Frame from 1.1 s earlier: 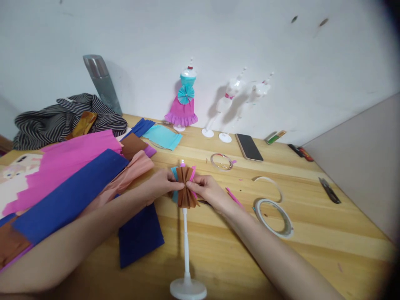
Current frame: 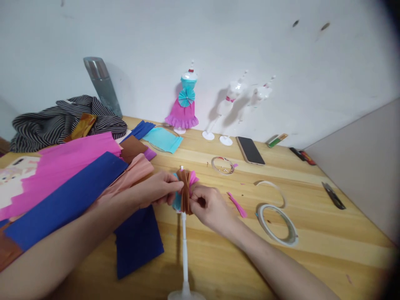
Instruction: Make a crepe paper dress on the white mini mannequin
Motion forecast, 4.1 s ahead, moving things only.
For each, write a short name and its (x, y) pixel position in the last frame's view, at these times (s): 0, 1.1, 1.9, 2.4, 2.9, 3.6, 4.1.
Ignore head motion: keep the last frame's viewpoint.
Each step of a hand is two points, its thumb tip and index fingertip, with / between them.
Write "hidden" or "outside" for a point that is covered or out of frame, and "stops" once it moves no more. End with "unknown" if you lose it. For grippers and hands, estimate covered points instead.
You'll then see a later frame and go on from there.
pleated brown crepe paper piece: (185, 192) (199, 173) stops
small dark blue crepe paper sheet: (139, 239) (134, 248) (170, 244) (174, 248) (179, 236) (187, 214) (186, 235)
white mini mannequin with turquoise and pink bodice: (184, 214) (183, 204) stops
left hand: (188, 187)/(175, 199) (127, 229)/(135, 220) (175, 228)/(178, 210) (180, 246)/(181, 215) (178, 234)/(184, 221) (186, 205)/(184, 201) (178, 223)/(177, 222)
right hand: (192, 202)/(198, 210) (192, 211)/(209, 224) (182, 246)/(175, 200) (191, 237)/(185, 207) (194, 234)/(191, 190) (206, 205)/(206, 195) (204, 225)/(205, 231)

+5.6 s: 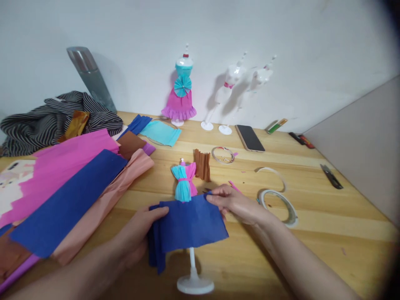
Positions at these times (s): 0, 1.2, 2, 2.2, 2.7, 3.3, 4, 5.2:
small dark blue crepe paper sheet: (188, 225) (185, 213) (186, 228) (187, 225) (186, 221) (185, 221) (184, 222) (182, 214)
left hand: (175, 208)/(179, 207) (176, 197)/(173, 197) unknown
right hand: (202, 200)/(212, 211) (201, 191)/(212, 203) (201, 206)/(215, 215) (201, 201)/(216, 211) (201, 194)/(212, 205) (200, 199)/(213, 207) (202, 203)/(216, 214) (201, 193)/(212, 205)

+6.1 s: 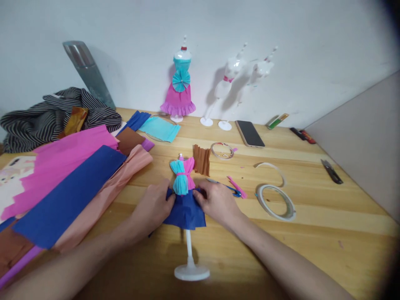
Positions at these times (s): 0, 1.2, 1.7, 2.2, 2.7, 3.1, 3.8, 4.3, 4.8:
small dark blue crepe paper sheet: (184, 212) (179, 216) (179, 182) (164, 177) (165, 178) (166, 178) (192, 178) (198, 166) (200, 162)
white mini mannequin with turquoise and pink bodice: (184, 191) (197, 200) (207, 171) (206, 174) (183, 182) (187, 189) stops
left hand: (172, 194)/(172, 195) (187, 192)/(184, 188) (190, 162)/(187, 157) (170, 152)/(165, 152) unknown
right hand: (196, 191)/(196, 193) (205, 185)/(197, 177) (206, 162)/(202, 152) (212, 158)/(209, 157) (183, 174)/(186, 180) (205, 165)/(185, 164) (230, 154)/(225, 159) (223, 133)/(219, 143) (216, 136)/(215, 141)

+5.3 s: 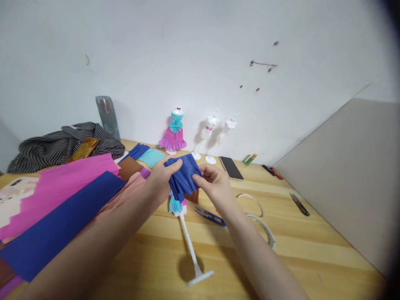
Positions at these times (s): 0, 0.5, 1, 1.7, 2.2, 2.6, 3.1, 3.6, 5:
small dark blue crepe paper sheet: (184, 176) (188, 180) (172, 198) (179, 190) (173, 192) (170, 194) (166, 193) (167, 192) (166, 189)
left hand: (189, 160)/(183, 162) (190, 168)/(188, 162) (183, 182)/(180, 182) (189, 170)/(188, 172) (183, 166)/(183, 171) (180, 168)/(184, 171) (183, 163)/(181, 164) (181, 166)/(177, 162) (180, 162)/(178, 160)
right hand: (192, 175)/(195, 173) (202, 170)/(204, 174) (187, 181)/(192, 185) (196, 172)/(198, 173) (199, 171)/(203, 176) (195, 171)/(198, 171) stops

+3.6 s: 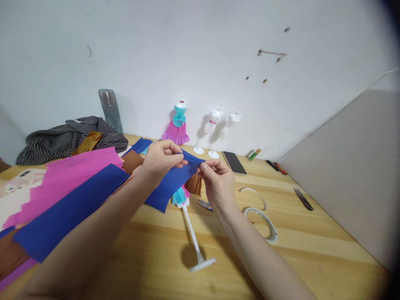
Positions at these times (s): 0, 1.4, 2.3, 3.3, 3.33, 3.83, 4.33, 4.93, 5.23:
small dark blue crepe paper sheet: (170, 182) (169, 180) (169, 180) (168, 179) (168, 179) (172, 182) (174, 178) (180, 177) (181, 175)
left hand: (184, 157)/(180, 154) (183, 154)/(181, 152) (184, 154)/(182, 151) (182, 154)/(183, 152) (182, 154)/(183, 152) (181, 160)/(182, 152) (188, 164)/(189, 161) (186, 171)/(187, 171) (182, 172)/(181, 173)
right hand: (200, 164)/(205, 165) (199, 163)/(202, 165) (199, 164)/(203, 166) (200, 167)/(200, 166) (200, 167)/(201, 166) (203, 163)/(203, 169) (209, 159)/(204, 156) (203, 161)/(205, 162) (219, 151)/(206, 161)

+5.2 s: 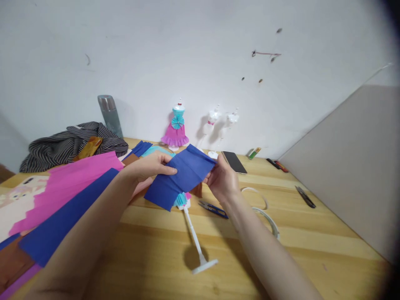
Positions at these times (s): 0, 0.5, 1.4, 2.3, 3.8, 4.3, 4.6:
small dark blue crepe paper sheet: (181, 178) (174, 179) (174, 176) (163, 188) (168, 209) (177, 231) (176, 239)
left hand: (181, 175)/(180, 176) (182, 169)/(183, 169) (181, 158)/(177, 159) (167, 150)/(161, 158) (172, 185)/(178, 185) (181, 212)/(170, 221) (176, 223)/(166, 228)
right hand: (217, 152)/(205, 163) (190, 172)/(188, 171) (193, 168)/(195, 175) (193, 169)/(181, 176) (203, 185)/(200, 185) (194, 202)/(199, 206) (191, 211)/(198, 218)

